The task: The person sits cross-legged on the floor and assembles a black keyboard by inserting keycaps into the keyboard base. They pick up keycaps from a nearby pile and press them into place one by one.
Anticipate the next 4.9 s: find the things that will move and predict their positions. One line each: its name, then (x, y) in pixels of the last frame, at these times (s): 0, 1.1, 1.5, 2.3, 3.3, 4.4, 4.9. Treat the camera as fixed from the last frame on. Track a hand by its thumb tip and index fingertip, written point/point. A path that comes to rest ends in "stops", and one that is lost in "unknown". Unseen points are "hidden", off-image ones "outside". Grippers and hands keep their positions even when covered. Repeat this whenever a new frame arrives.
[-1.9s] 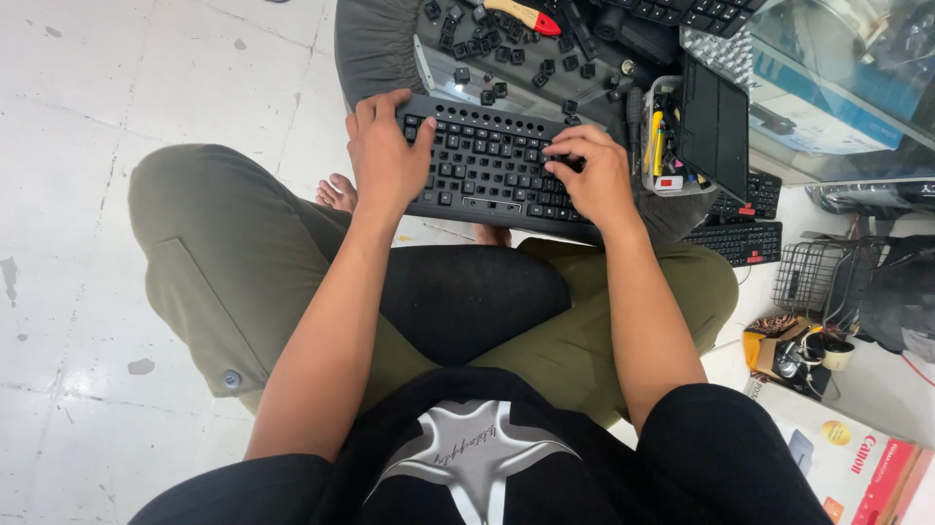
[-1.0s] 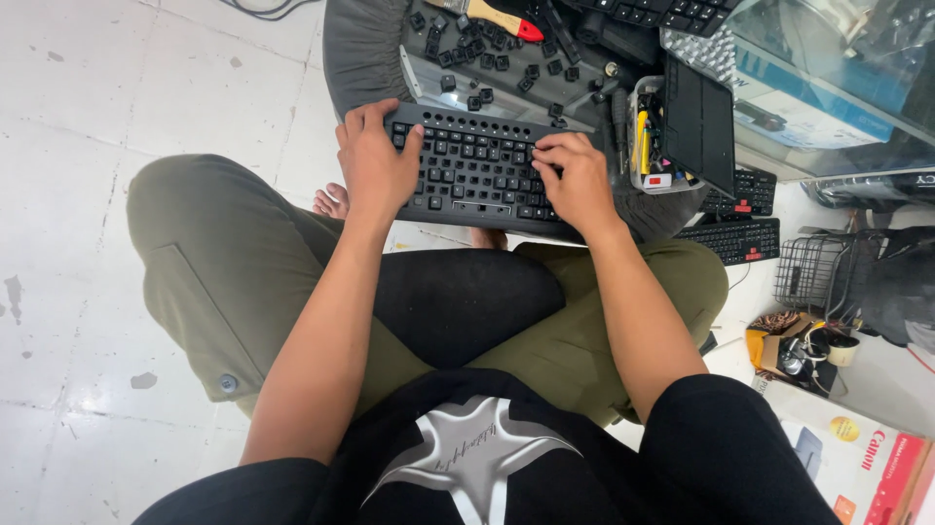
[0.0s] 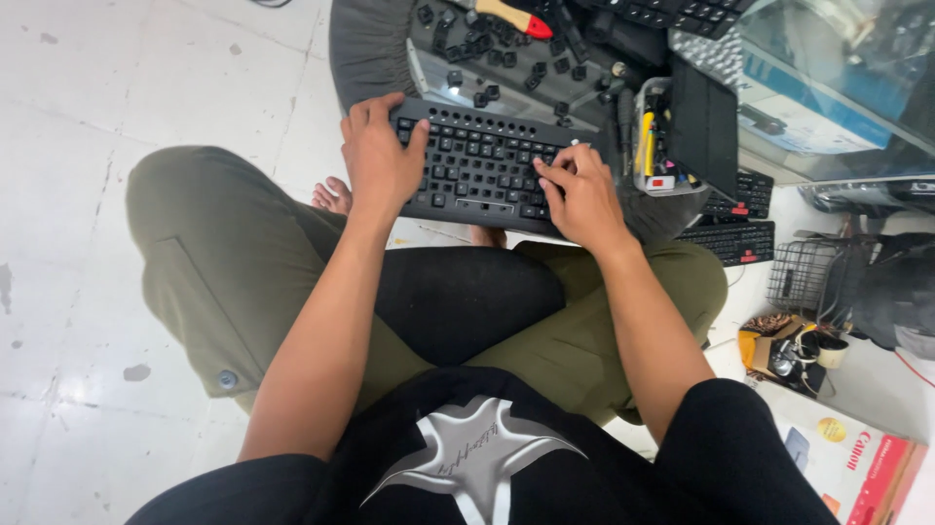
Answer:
black keycap: hidden (473, 56) (502, 53) (518, 131) (515, 140) (500, 144) hidden
black keycap: hidden hidden hidden (504, 145) (426, 99) (424, 101) (453, 115)
left hand: (423, 123)/(398, 97) (425, 123)/(400, 99) (424, 121)/(397, 98) (507, 154)/(507, 129) (436, 109)/(421, 86) (432, 112)/(421, 91) (462, 128)/(450, 104)
right hand: (544, 179)/(536, 167) (474, 63)/(468, 47) (496, 57)/(494, 41) (515, 138)/(518, 116) (512, 146)/(512, 131) (507, 172)/(501, 145) (560, 111)/(554, 102)

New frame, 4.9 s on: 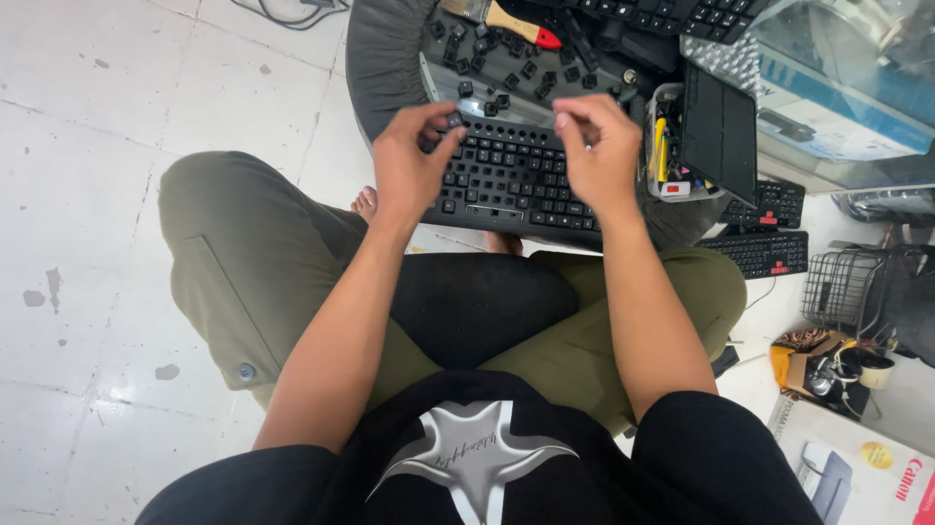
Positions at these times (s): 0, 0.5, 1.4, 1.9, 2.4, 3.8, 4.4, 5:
black keyboard with missing keys: (511, 179) (511, 179) (511, 179) (511, 179) (511, 179) (498, 173) (484, 172) (488, 179)
black keycap: (456, 120) (435, 115) (484, 146) (473, 156) (495, 147) (465, 152) hidden hidden
black keycap: hidden hidden hidden hidden hidden hidden (454, 70) (514, 66)
left hand: (465, 132)/(452, 109) (448, 127)/(430, 103) (480, 161)/(482, 116) (473, 162)/(464, 112) (448, 135)/(441, 105) (421, 135)/(402, 109) (408, 133)/(389, 105) (421, 124)/(405, 96)
right hand: (562, 114)/(556, 105) (549, 119)/(541, 106) (488, 158)/(485, 137) (478, 169)/(473, 159) (491, 154)/(492, 142) (462, 160)/(466, 155) (462, 73)/(447, 60) (517, 71)/(511, 56)

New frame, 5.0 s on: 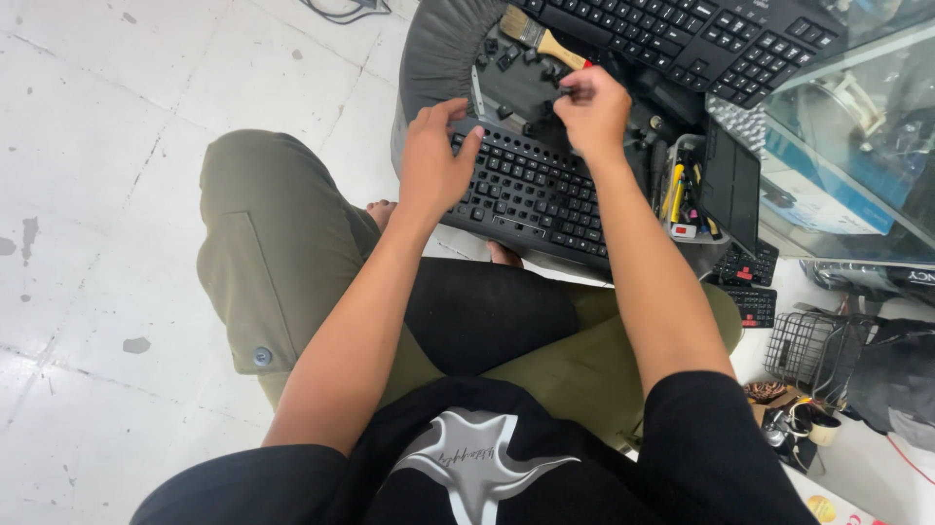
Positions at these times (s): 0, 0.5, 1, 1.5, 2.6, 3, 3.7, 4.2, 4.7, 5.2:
black keycap: (562, 93) (559, 125) (546, 142) (529, 160) (478, 197) (477, 197) hidden hidden hidden hidden
black keycap: hidden hidden hidden hidden hidden hidden (513, 109) (531, 122) (522, 196) (523, 192)
left hand: (478, 130)/(465, 102) (533, 142)/(540, 115) (540, 144)/(538, 140) (524, 159)/(519, 156) (473, 193)/(441, 127) (473, 195)/(439, 127) (471, 196)/(438, 135) (478, 181)/(442, 125) stops
right hand: (564, 99)/(562, 84) (554, 140)/(560, 117) (546, 148)/(548, 132) (536, 166)/(535, 154) (479, 203)/(482, 199) (475, 201)/(481, 200) (511, 112)/(515, 98) (529, 126)/(528, 114) (522, 196)/(523, 192) (522, 195)/(522, 188)

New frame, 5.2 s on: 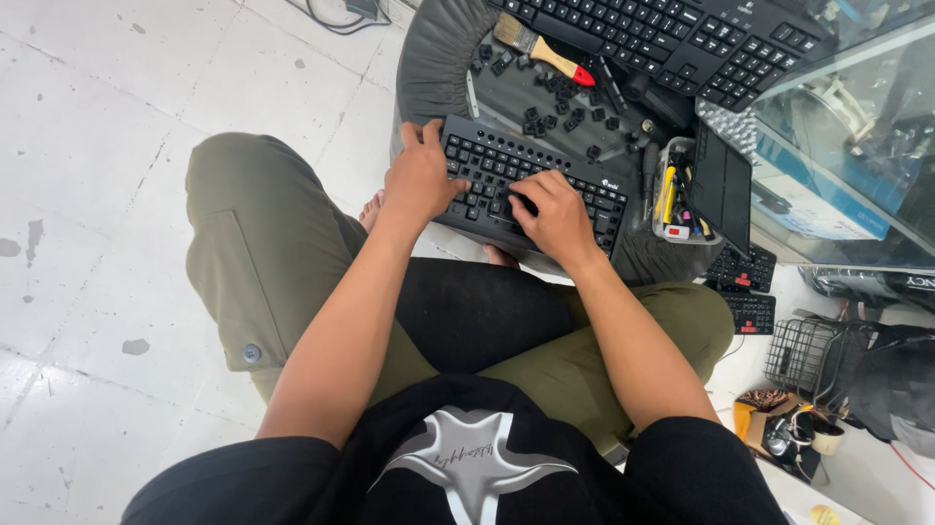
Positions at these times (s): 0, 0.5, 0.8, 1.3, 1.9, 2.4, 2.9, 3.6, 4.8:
black keycap: (513, 193) (516, 186) (517, 183) (520, 175) (515, 180) (512, 182) (528, 170) (502, 178) (511, 175)
left hand: (469, 186)/(435, 130) (467, 185)/(435, 130) (462, 177)/(434, 130) (477, 168)/(435, 125) (478, 173)/(434, 126) (479, 173)/(435, 127) (479, 173)/(435, 126) (477, 173)/(436, 124) (486, 177)/(439, 119)
right hand: (513, 195)/(512, 188) (514, 188)/(516, 183) (517, 184)/(518, 179) (519, 180)/(521, 173) (516, 181)/(515, 175) (511, 184)/(512, 179) (527, 173)/(529, 166) (504, 180)/(502, 174) (514, 177)/(512, 171)

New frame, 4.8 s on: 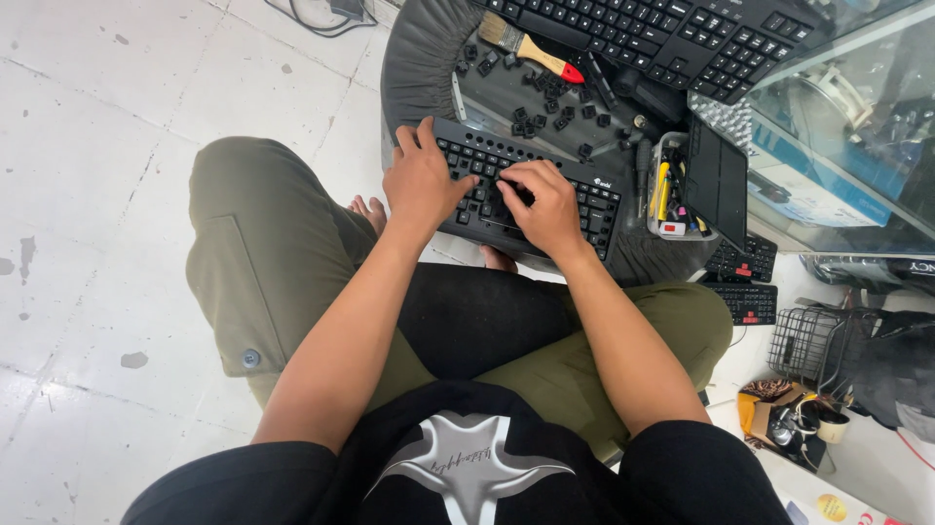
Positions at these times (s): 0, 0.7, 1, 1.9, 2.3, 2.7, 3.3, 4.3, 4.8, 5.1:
right hand: (503, 180)/(501, 174) (494, 184)/(495, 183) (492, 184)/(492, 184) (493, 186)/(493, 184) (496, 186)/(495, 183) (491, 187)/(491, 186) (496, 185)/(495, 184) (490, 192)/(493, 190) (509, 78)/(501, 69) (495, 68)/(491, 63)

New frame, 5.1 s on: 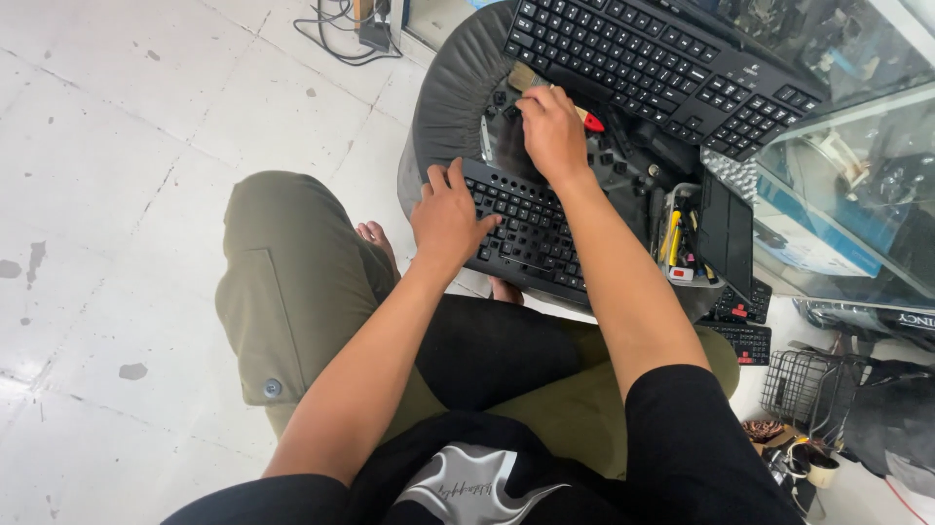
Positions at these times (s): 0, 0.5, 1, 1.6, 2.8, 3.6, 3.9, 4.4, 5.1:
black keycap: (520, 108) (556, 201) (560, 216) (572, 215) (624, 213) (575, 246) (576, 244) (615, 234) (572, 245)
left hand: (498, 220)/(454, 165) (502, 219)/(457, 164) (504, 218)/(458, 164) (501, 220)/(457, 165) (498, 219)/(457, 166) (493, 222)/(478, 168) (495, 221)/(482, 165) stops
right hand: (523, 113)/(519, 109) (553, 207)/(554, 193) (559, 222)/(562, 210) (566, 222)/(576, 202) (621, 220)/(632, 204) (576, 255)/(575, 241) (578, 253)/(578, 237) (611, 238)/(618, 227) (574, 250)/(571, 245)

